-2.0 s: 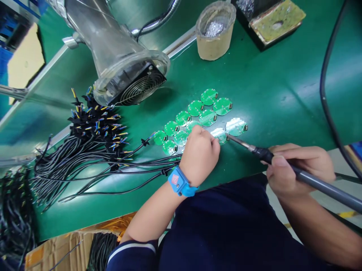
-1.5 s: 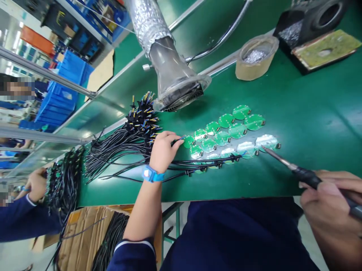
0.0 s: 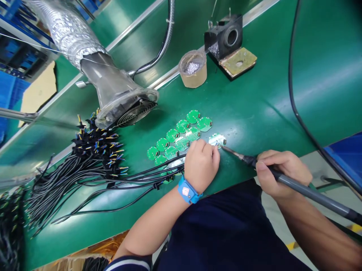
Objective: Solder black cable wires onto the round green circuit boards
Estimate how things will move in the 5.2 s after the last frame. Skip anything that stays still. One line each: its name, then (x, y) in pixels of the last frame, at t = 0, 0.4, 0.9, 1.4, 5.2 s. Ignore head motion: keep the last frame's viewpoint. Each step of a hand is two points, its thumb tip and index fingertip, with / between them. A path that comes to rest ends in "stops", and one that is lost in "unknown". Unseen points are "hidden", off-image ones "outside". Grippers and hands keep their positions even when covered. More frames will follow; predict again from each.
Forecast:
soldering iron: (278, 176) (277, 173) (275, 175) (277, 166) hidden
left hand: (217, 148)/(214, 153) (217, 147)/(214, 153) (216, 147)/(213, 154) (215, 146)/(213, 151) (158, 154)/(158, 152)
right hand: (254, 166)/(263, 166) (254, 162)/(262, 163) (250, 162)/(256, 164) (252, 156)/(259, 156) unknown

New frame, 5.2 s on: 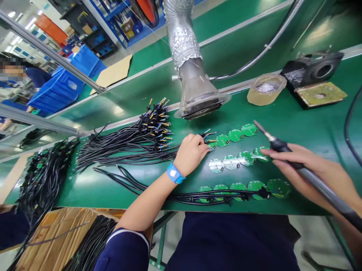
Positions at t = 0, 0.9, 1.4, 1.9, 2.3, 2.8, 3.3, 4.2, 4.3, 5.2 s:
soldering iron: hidden (265, 204) (266, 204) (259, 206) (259, 204) (258, 203) (257, 200) hidden hidden (299, 211)
black cable: (153, 158) (158, 161) (159, 161) (159, 162) (160, 161) (160, 162) (160, 162) (163, 163) (163, 163) hidden
left hand: (210, 151)/(209, 149) (215, 171)/(215, 173) (215, 170)/(214, 172) (215, 171)/(214, 173) (215, 171)/(214, 173) (215, 168)/(214, 173) (215, 168)/(216, 171) (214, 162)/(211, 163) (213, 158)/(209, 158) (210, 153)/(213, 148)

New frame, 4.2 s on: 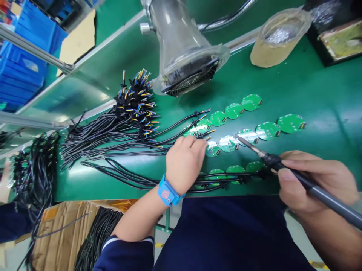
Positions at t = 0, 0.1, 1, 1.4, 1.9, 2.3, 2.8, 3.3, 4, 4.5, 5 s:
soldering iron: hidden hidden (308, 197) (296, 194) (289, 191) (287, 192) (293, 187) (290, 185) (291, 174) (310, 172) (325, 173)
black cable: (150, 149) (150, 148) (145, 145) (161, 152) (162, 151) (162, 152) (163, 150) (163, 151) (163, 151) (163, 152) hidden
left hand: (208, 146)/(205, 147) (206, 142)/(202, 141) (201, 138)/(205, 130) (229, 151)/(229, 153) (228, 152)/(226, 153) (228, 152)/(226, 154) (227, 152)/(226, 154) (227, 149)/(225, 153) (225, 147)/(225, 150) (225, 146)/(223, 151) (203, 141)/(202, 140)

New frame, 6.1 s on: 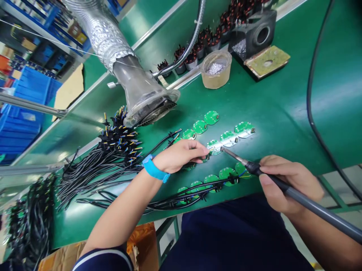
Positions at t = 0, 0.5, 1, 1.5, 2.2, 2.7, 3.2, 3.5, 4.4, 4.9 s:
soldering iron: (283, 187) (273, 185) (268, 189) (266, 183) (267, 179) (274, 179) (295, 166) (301, 171) (299, 177) (294, 178)
black cable: (150, 167) (159, 171) (159, 171) (160, 171) (158, 171) (157, 172) (151, 177) hidden hidden hidden
black cable: (136, 166) (136, 166) (136, 166) (136, 166) (136, 166) (136, 166) (133, 174) (131, 172) (164, 169) (165, 169)
left hand: (210, 151)/(209, 156) (212, 153)/(211, 157) (212, 152)/(210, 159) (212, 152)/(210, 159) (211, 151)/(210, 157) (210, 150)/(207, 157) (180, 136)/(178, 137) (175, 139)/(175, 142) (229, 143)/(227, 150) (229, 143)/(227, 150)
right hand: (260, 176)/(262, 171) (250, 176)/(252, 170) (245, 176)/(246, 174) (246, 172)/(248, 168) (245, 170)/(248, 164) (249, 168)/(250, 162) (281, 163)/(286, 163) (280, 162)/(288, 159) (271, 166)/(276, 163) (266, 167)/(272, 163)

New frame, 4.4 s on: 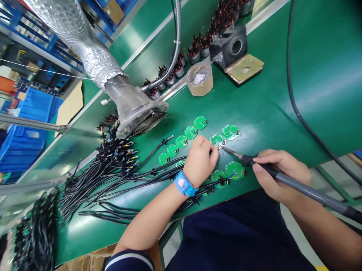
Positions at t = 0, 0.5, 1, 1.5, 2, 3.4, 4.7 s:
soldering iron: (277, 175) (274, 176) (272, 178) (273, 174) (278, 173) (267, 168) (280, 150)
black cable: (158, 176) (160, 175) (161, 175) (161, 174) (162, 175) (162, 174) (163, 171)
black cable: (129, 175) (129, 175) (129, 175) (129, 175) (129, 175) (129, 175) (118, 184)
left hand: (217, 147)/(215, 154) (217, 147)/(215, 154) (216, 146)/(215, 153) (216, 146)/(214, 153) (214, 145)/(214, 152) (215, 145)/(214, 150) (169, 141)/(169, 139)
right hand: (254, 166)/(256, 163) (251, 168)/(254, 164) (249, 168)/(253, 165) (248, 164)/(251, 159) (252, 163)/(254, 159) (243, 160)/(245, 155) (269, 148)/(274, 145)

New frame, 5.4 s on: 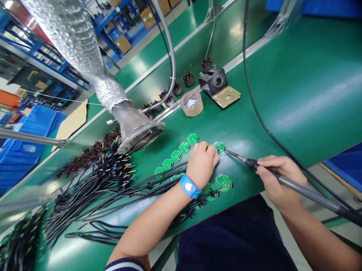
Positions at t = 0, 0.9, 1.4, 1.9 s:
soldering iron: (280, 178) (271, 179) (273, 176) (268, 176)
black cable: (161, 181) (168, 177) stops
right hand: (258, 168)/(260, 166) (250, 170)/(253, 167) (252, 168)/(255, 164) (247, 168)/(249, 164)

